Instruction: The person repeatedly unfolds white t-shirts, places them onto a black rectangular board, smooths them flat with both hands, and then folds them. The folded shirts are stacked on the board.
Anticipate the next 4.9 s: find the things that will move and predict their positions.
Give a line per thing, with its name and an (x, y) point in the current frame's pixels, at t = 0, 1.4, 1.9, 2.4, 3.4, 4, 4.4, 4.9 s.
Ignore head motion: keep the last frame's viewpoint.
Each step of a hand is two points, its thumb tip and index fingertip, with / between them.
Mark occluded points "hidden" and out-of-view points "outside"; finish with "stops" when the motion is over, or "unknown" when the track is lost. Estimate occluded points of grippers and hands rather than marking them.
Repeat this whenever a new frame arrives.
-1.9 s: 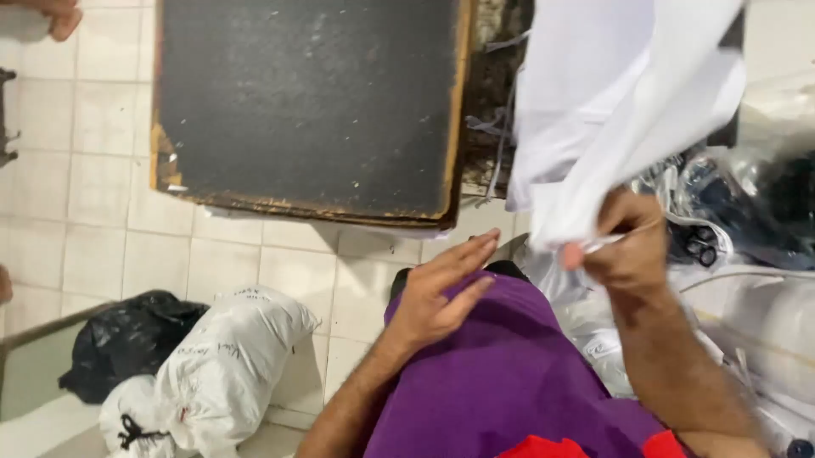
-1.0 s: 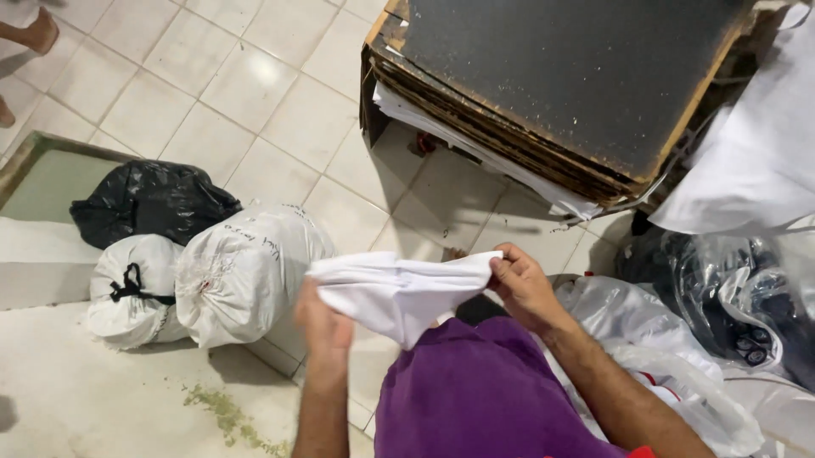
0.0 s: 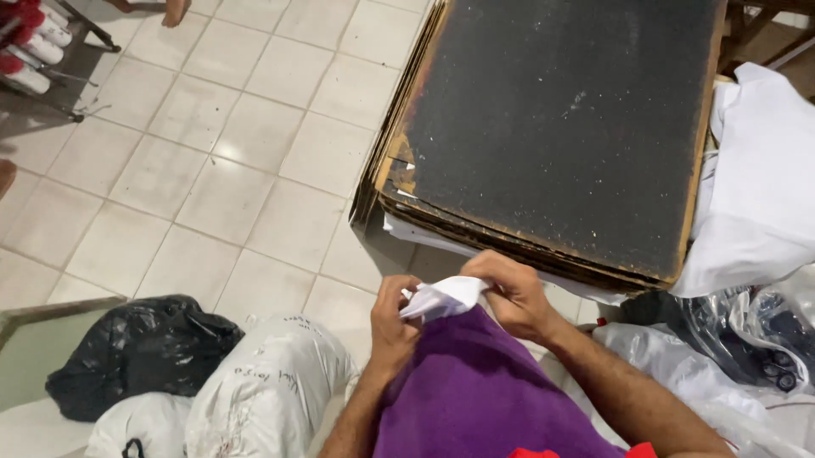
white t-shirt panel: (446, 296) (474, 277) (586, 111) outside outside (586, 30) (574, 63) (571, 84)
left hand: (416, 308)/(420, 290) (277, 136)/(289, 134) outside outside outside (438, 90)/(444, 77) (417, 136)/(426, 119) (411, 157)/(422, 137)

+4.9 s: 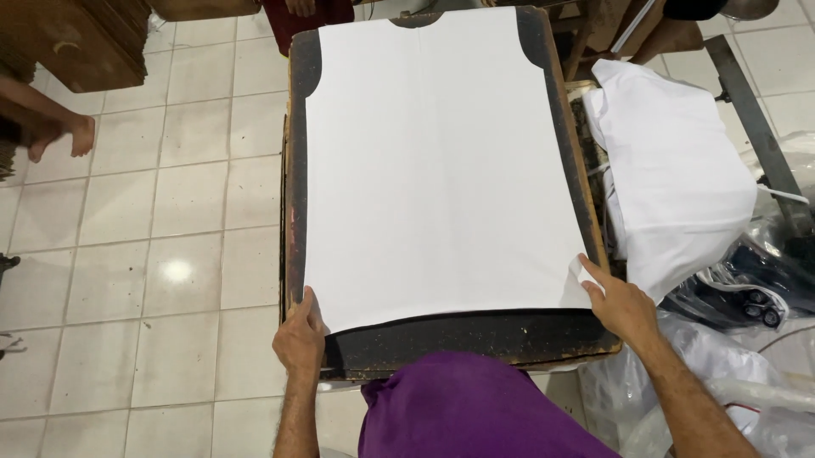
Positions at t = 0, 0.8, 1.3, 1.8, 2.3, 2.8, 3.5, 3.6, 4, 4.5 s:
white t-shirt panel: (439, 159) (442, 178) (443, 187) (442, 189) (442, 203) stops
left hand: (307, 317)/(310, 291) (316, 344)/(316, 320) (315, 358)/(315, 334) (316, 361)/(315, 338) (392, 305)/(359, 277) (348, 184)/(328, 169) (309, 135)/(292, 131) (352, 137)/(322, 120) (475, 318)/(476, 269) (481, 403)/(498, 354)
right hand: (587, 284)/(583, 259) (599, 310)/(593, 284) (602, 326)/(596, 300) (600, 336)/(599, 315) (519, 312)/(534, 272) (525, 318)/(536, 274) (531, 287)/(542, 261) (533, 249)/(544, 229) (518, 301)/(526, 256) (497, 389)/(506, 345)

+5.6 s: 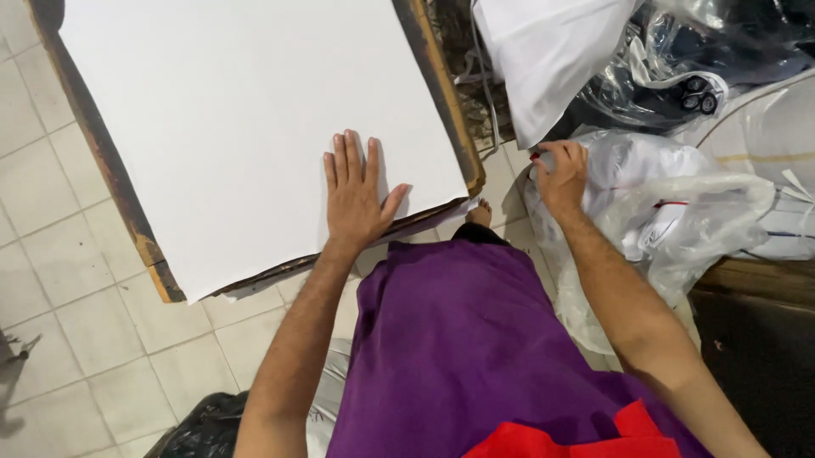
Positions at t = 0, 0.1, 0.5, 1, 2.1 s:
white t-shirt panel: (554, 45) (554, 45) (550, 30) outside outside
left hand: (409, 187)/(377, 140) (443, 184)/(415, 133) (473, 184)/(453, 133) (545, 126)/(533, 118) (599, 70)/(594, 83)
right hand: (538, 162)/(540, 148) (535, 150)/(536, 135) (531, 141)/(533, 139) (579, 102)/(588, 82) (590, 90)/(596, 76)

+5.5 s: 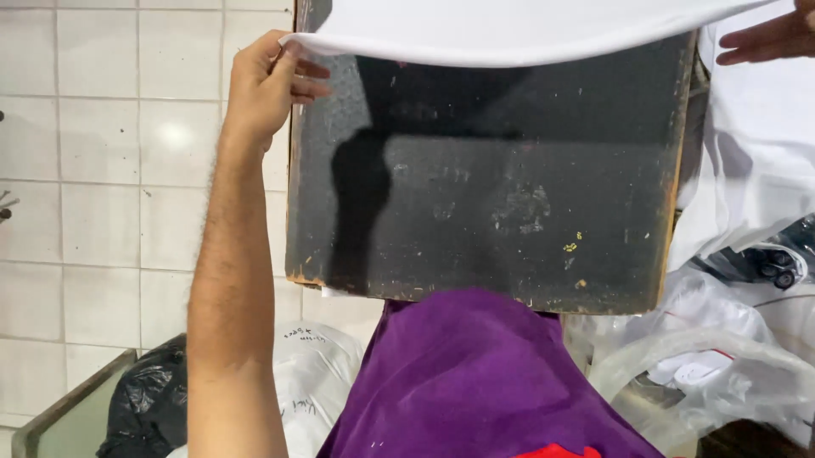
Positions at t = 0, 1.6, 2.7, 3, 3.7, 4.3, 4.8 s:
white t-shirt panel: (522, 25) outside (488, 8) (487, 30) (489, 61) (487, 76) (475, 81)
left hand: (296, 43)/(315, 54) outside (308, 196)/(312, 172) (305, 221)/(314, 199) (310, 246)/(316, 226) (314, 261)/(319, 241) (511, 261)/(512, 207)
right hand: (767, 33)/(741, 1) outside (643, 212)/(643, 182) (637, 243)/(642, 211) (642, 270)/(643, 238) (640, 278)/(643, 256) (554, 124)/(552, 71)

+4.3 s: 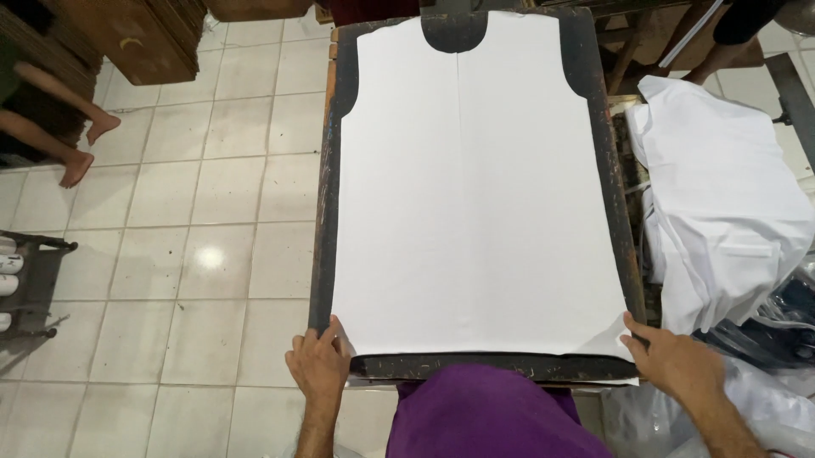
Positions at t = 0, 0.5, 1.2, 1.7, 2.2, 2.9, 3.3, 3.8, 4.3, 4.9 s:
white t-shirt panel: (719, 204) (719, 204) (719, 204) (719, 204) (719, 204) (719, 204) (677, 215) (736, 216) outside outside
left hand: (332, 340)/(336, 320) (503, 325)/(495, 276) (408, 274)/(373, 251) (370, 298)/(332, 281) (550, 316)/(537, 272) (621, 351)/(611, 309) (627, 332)/(618, 302) (621, 328)/(612, 303) outside outside
right hand: (623, 334)/(625, 316) (518, 211)/(509, 175) (456, 57)/(456, 30) (504, 257)/(507, 212) (575, 433)/(567, 416) (699, 355)/(692, 354) (708, 322)/(708, 321) outside outside outside

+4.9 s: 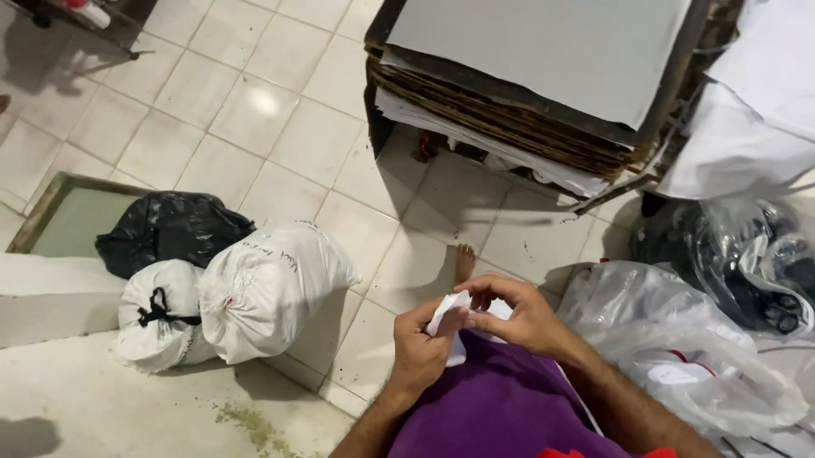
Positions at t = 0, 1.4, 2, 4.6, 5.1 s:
white t-shirt panel: (458, 318) (453, 167) (495, 135) outside hidden
left hand: (464, 313)/(468, 308) (319, 39)/(326, 26) outside outside unknown
right hand: (465, 322)/(458, 292) (523, 91)/(510, 69) (660, 69)/(653, 57) outside unknown

